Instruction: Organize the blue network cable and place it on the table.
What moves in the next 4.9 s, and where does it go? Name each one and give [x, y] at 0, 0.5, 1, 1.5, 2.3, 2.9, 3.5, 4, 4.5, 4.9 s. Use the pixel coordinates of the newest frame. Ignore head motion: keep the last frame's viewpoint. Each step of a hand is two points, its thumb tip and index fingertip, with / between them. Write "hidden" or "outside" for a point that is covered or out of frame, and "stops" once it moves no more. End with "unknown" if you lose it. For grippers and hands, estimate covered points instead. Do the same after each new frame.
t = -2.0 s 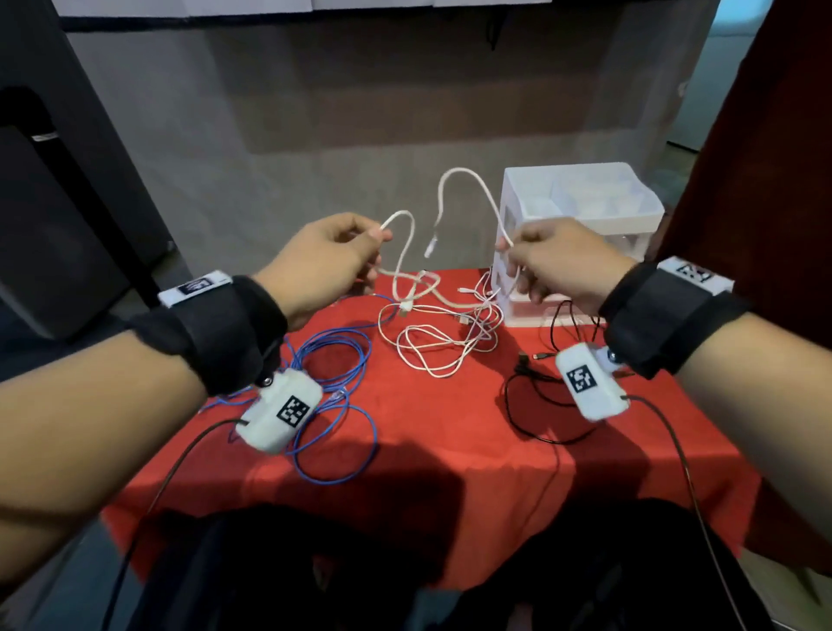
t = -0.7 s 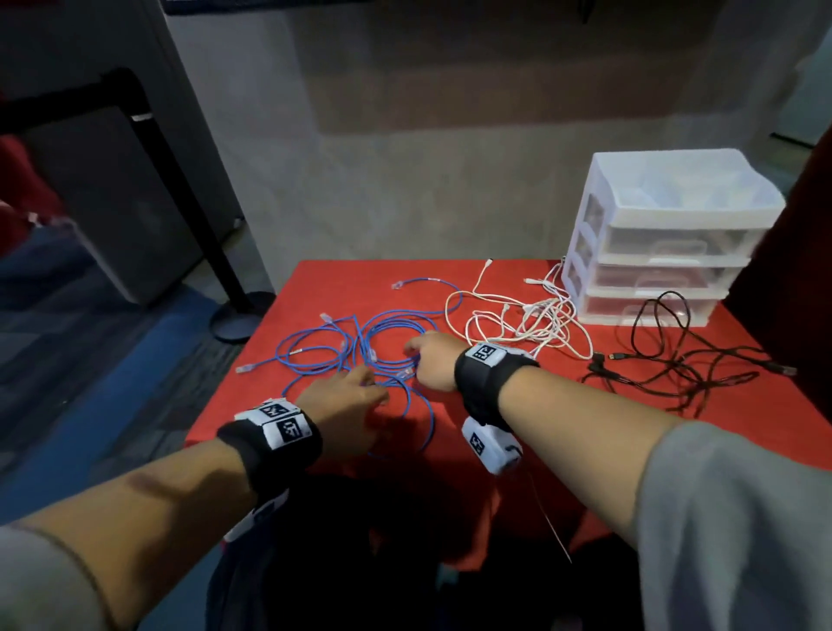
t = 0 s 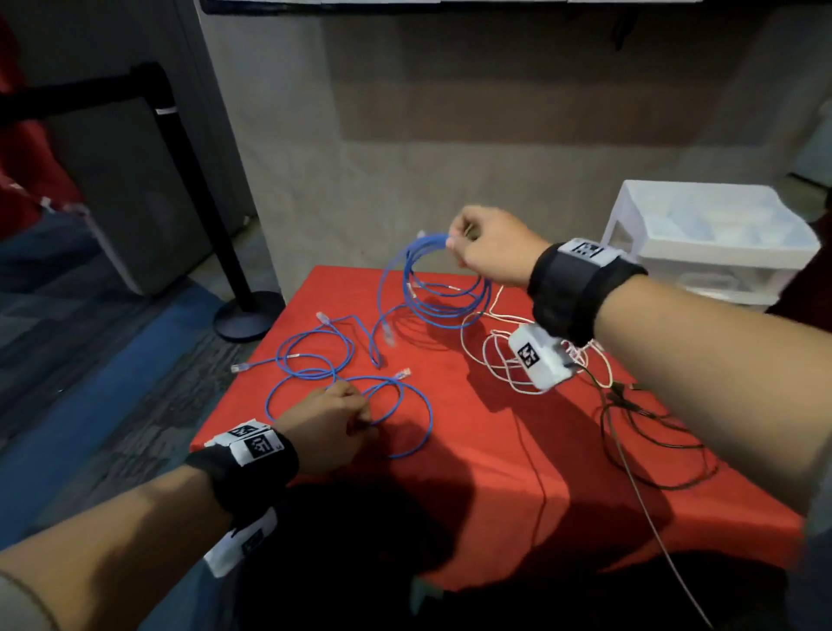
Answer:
blue network cable: [439, 282] [499, 307] [533, 312] [395, 222] [378, 309] stops
blue network cable: [316, 351] [394, 368] [365, 353] [415, 333] [392, 275] [399, 229] [359, 251] [428, 231] [480, 174] [527, 137]
blue network cable: [377, 410] [428, 411] [428, 411] [428, 411] [428, 411] [428, 411] [428, 411] [428, 411] [428, 411] [394, 409]
left hand: [373, 438]/[363, 431] [464, 302]/[430, 309] [415, 281]/[396, 296] [411, 338]/[412, 337] [385, 325]/[369, 344] [283, 288]/[267, 312] [399, 133]/[406, 161] [357, 316]/[352, 288] [390, 318]/[395, 346] [298, 349]/[308, 373]
right hand: [450, 241]/[451, 242] [517, 261]/[525, 266] [554, 275]/[561, 280] [417, 212]/[419, 212] [430, 198]/[419, 212] [597, 51]/[575, 71] [436, 201]/[440, 195] [478, 152]/[474, 190] [547, 71]/[541, 114] [619, 1]/[612, 57]

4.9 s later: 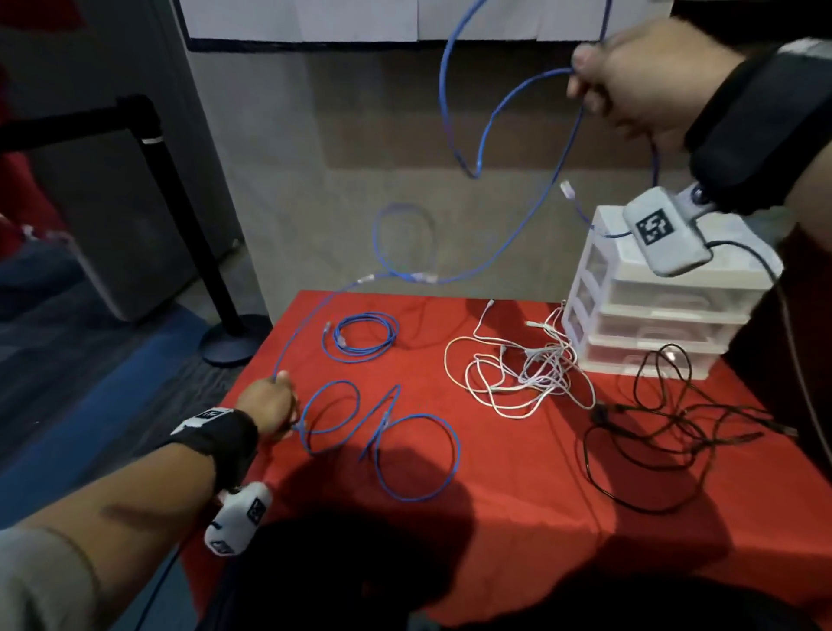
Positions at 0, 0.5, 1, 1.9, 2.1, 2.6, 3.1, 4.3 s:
blue network cable: [501, 169] [505, 182] [509, 194] [435, 159] [419, 152] [365, 328] [393, 345] [393, 345]
blue network cable: [380, 436] [353, 420] [359, 426] [343, 400] [339, 400] [345, 411] [345, 415] [480, 381]
left hand: [281, 377]/[291, 402] [256, 397]/[264, 400] [280, 396]/[287, 403] [335, 414]/[327, 421] [329, 420]/[323, 430] [338, 431]/[340, 434] [347, 454]/[350, 446] [452, 332]/[456, 334]

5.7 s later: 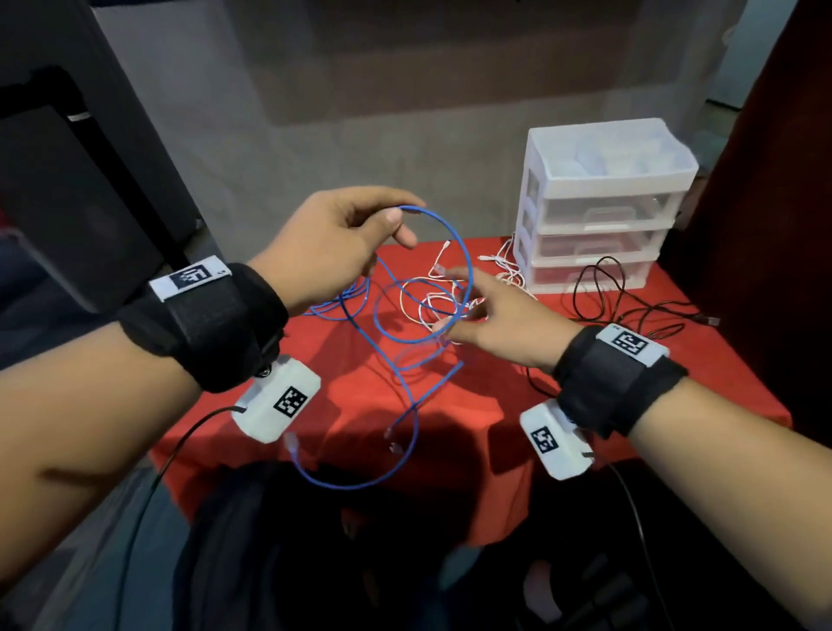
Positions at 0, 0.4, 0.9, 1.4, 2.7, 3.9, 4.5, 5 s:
blue network cable: [410, 338] [405, 356] [403, 368] [379, 369] [402, 343] [445, 400] [459, 425] [441, 443]
left hand: [391, 208]/[417, 201] [360, 247]/[376, 245] [226, 265]/[235, 277] [375, 259]/[384, 273] [327, 251]/[363, 271] [420, 331]/[431, 340] [413, 342]/[431, 339] [447, 345]/[436, 380]
right hand: [435, 330]/[441, 280] [465, 326]/[483, 344] [594, 347]/[540, 399] [410, 308]/[409, 254] [493, 308]/[504, 304] [490, 361]/[462, 349] [475, 366]/[464, 374] [449, 380]/[462, 376]

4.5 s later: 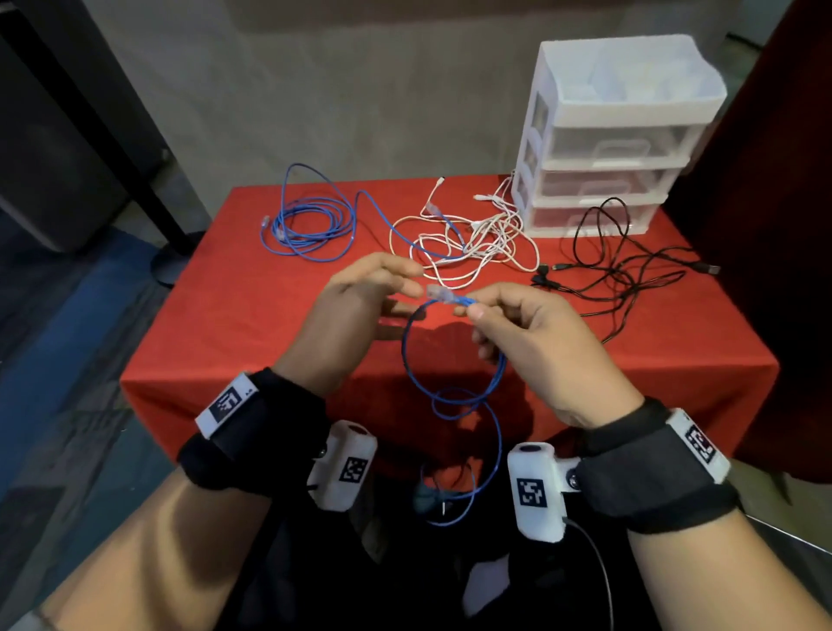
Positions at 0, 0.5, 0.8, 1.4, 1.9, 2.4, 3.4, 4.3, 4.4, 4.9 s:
blue network cable: [454, 371] [435, 388] [427, 347] [438, 321] [435, 256] [445, 226] [465, 267] [408, 231] [415, 243] [435, 284]
left hand: [407, 282]/[426, 279] [444, 286]/[431, 323] [408, 256]/[418, 290] [379, 226]/[377, 274] [361, 200]/[378, 222] [374, 170]/[397, 189] [436, 189]/[431, 237] [337, 189]/[364, 209] [353, 181]/[383, 212] [421, 203]/[438, 215]
right hand: [473, 310]/[461, 318] [445, 324]/[459, 320] [449, 330]/[455, 340] [500, 260]/[492, 280] [505, 242]/[501, 251] [482, 265]/[463, 274] [564, 139]/[537, 186] [460, 250]/[446, 257] [471, 239]/[448, 253] [479, 234]/[481, 259]

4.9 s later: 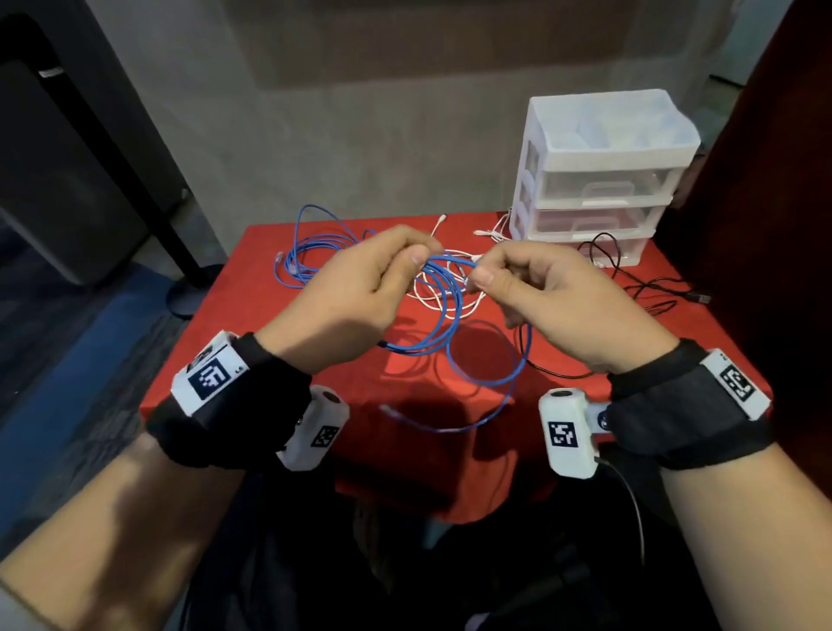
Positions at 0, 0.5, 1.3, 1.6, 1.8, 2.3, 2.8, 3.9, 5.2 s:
blue network cable: [435, 315] [442, 317] [422, 284] [424, 278] [447, 304] [447, 327] [375, 258] [452, 298] [426, 279]
left hand: [422, 245]/[437, 254] [412, 249]/[433, 283] [365, 262]/[381, 282] [366, 247]/[381, 266] [401, 234]/[416, 265] [437, 265]/[441, 306] [319, 198]/[346, 231] [397, 262]/[419, 289] [363, 253]/[393, 267]
right hand: [473, 271]/[476, 293] [469, 254]/[476, 305] [485, 281]/[464, 275] [460, 307]/[441, 320] [494, 265]/[484, 227] [516, 231]/[505, 260] [485, 343]/[482, 356] [467, 295]/[473, 288] [425, 328]/[419, 320]

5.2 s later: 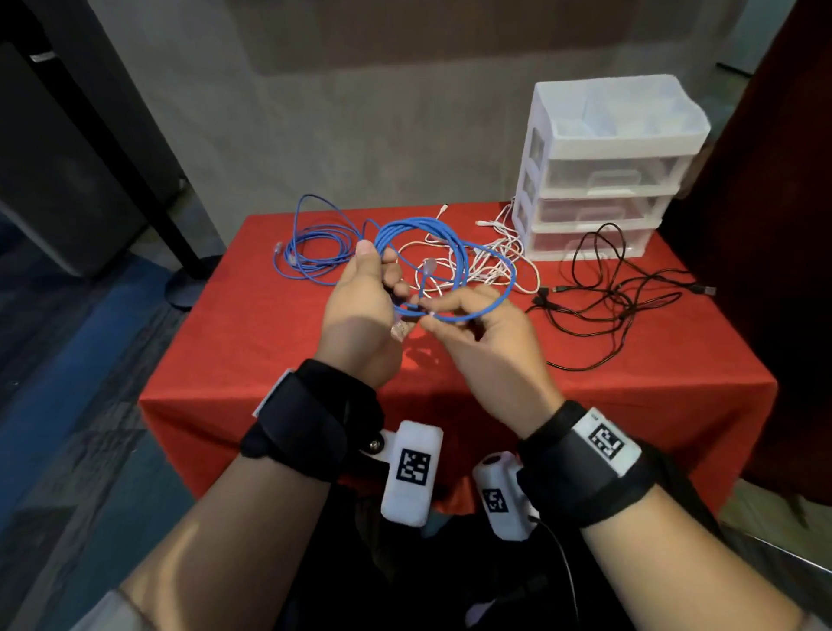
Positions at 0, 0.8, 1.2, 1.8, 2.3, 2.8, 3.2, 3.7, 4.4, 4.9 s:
blue network cable: [330, 238] [330, 238] [330, 238] [330, 238] [330, 238] [330, 238] [330, 238] [330, 238] [334, 212] [338, 112]
blue network cable: [429, 269] [462, 332] [463, 363] [451, 339] [447, 333] [450, 329] [437, 336] [275, 317] [267, 318] [267, 318]
left hand: [364, 243]/[395, 257] [434, 262]/[449, 297] [452, 299]/[469, 322] [422, 287]/[423, 314] [415, 267]/[407, 297] [419, 270]/[418, 291] [409, 306]/[422, 312] [258, 299]/[257, 307] [303, 249]/[290, 247] [314, 61]/[323, 54]
right hand: [427, 320]/[422, 311] [453, 328]/[441, 308] [501, 265]/[502, 273] [467, 299]/[475, 307] [452, 305]/[458, 307] [462, 303]/[466, 295] [462, 309]/[458, 306] [416, 295]/[424, 300] [389, 194]/[385, 179] [413, 158]/[432, 113]

